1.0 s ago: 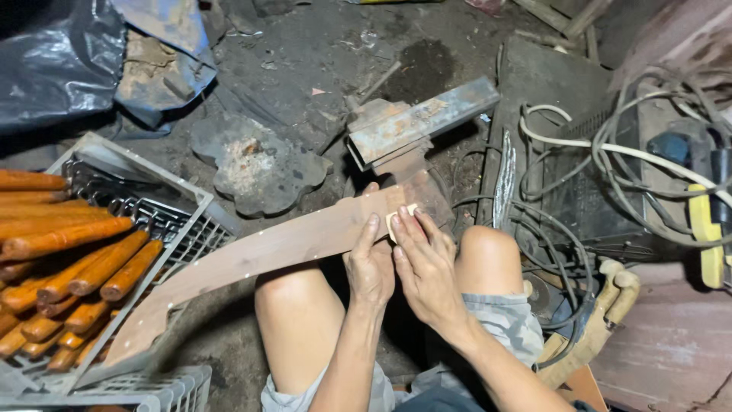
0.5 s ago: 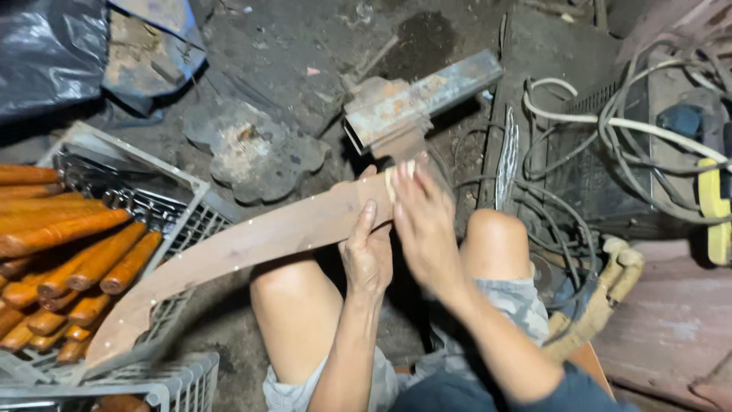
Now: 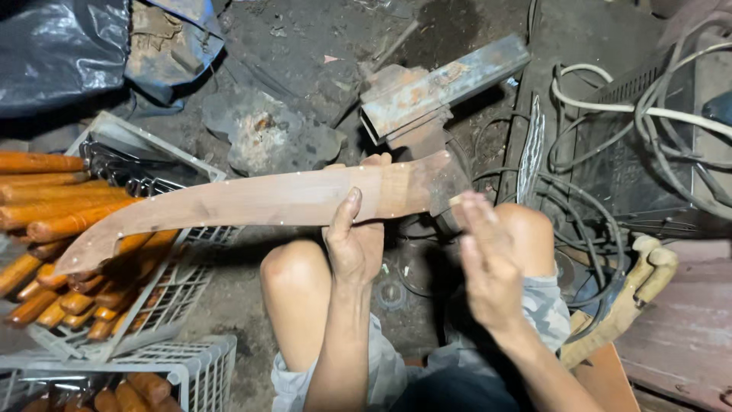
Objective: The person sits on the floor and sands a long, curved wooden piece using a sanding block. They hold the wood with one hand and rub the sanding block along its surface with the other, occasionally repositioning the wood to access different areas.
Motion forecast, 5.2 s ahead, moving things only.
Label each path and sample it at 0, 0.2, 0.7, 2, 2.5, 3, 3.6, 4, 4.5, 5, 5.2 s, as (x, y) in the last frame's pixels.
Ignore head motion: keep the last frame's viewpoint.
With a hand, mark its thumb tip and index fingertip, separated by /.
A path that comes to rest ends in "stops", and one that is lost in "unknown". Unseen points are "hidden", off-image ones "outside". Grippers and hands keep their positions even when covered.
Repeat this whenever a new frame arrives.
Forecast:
long curved wooden sheath: (269, 199) (286, 203) (291, 146) (325, 146) (326, 156) (346, 147) (378, 161) (384, 158) (382, 155) (383, 151) (384, 160)
red sanding block with sandpaper: (465, 211) (479, 211) (410, 218) (405, 239) (423, 266) (408, 237) (407, 222) (399, 242) (383, 212) (382, 208) (379, 251)
left hand: (357, 202)/(346, 168) (366, 205)/(360, 170) (310, 194)/(368, 183) (327, 196)/(379, 187) (314, 184)/(376, 180) (329, 186)/(383, 181) (350, 187)/(385, 160) (337, 189)/(357, 154) stops
right hand: (459, 244)/(456, 214) (481, 243)/(484, 209) (398, 259)/(390, 226) (394, 276)/(383, 245) (418, 283)/(407, 254) (399, 277)/(388, 245) (404, 260)/(388, 229) (405, 271)/(380, 239) (393, 256)/(364, 223) (397, 256)/(366, 227) (392, 257)/(361, 231)

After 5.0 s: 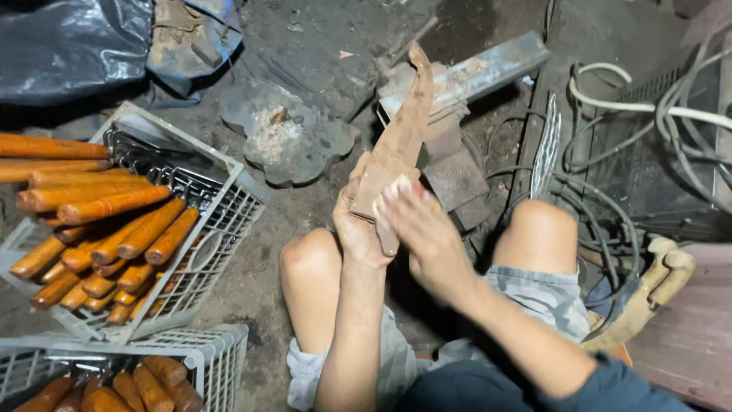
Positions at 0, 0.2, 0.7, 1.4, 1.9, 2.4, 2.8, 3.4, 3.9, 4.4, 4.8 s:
red sanding block with sandpaper: (398, 198) (395, 239) (409, 188) (394, 212) (403, 210) (406, 247) (410, 222) (442, 200) (422, 211) (420, 202) (418, 234)
left hand: (353, 186)/(371, 156) (354, 181)/(370, 152) (335, 180)/(369, 152) (359, 186)/(373, 154) (359, 190)/(371, 161) (364, 188)/(376, 158) (363, 185)/(373, 156) (372, 192)/(379, 161) (373, 194)/(380, 162) (373, 195)/(381, 164) (373, 189)/(381, 158)
right hand: (413, 245)/(383, 216) (407, 246)/(379, 219) (421, 217)/(399, 189) (407, 244)/(380, 216) (407, 250)/(381, 219) (411, 247)/(387, 211) (421, 243)/(390, 203) (439, 205)/(450, 180) (423, 196)/(427, 185) (404, 197)/(424, 188) (400, 194)/(416, 189)

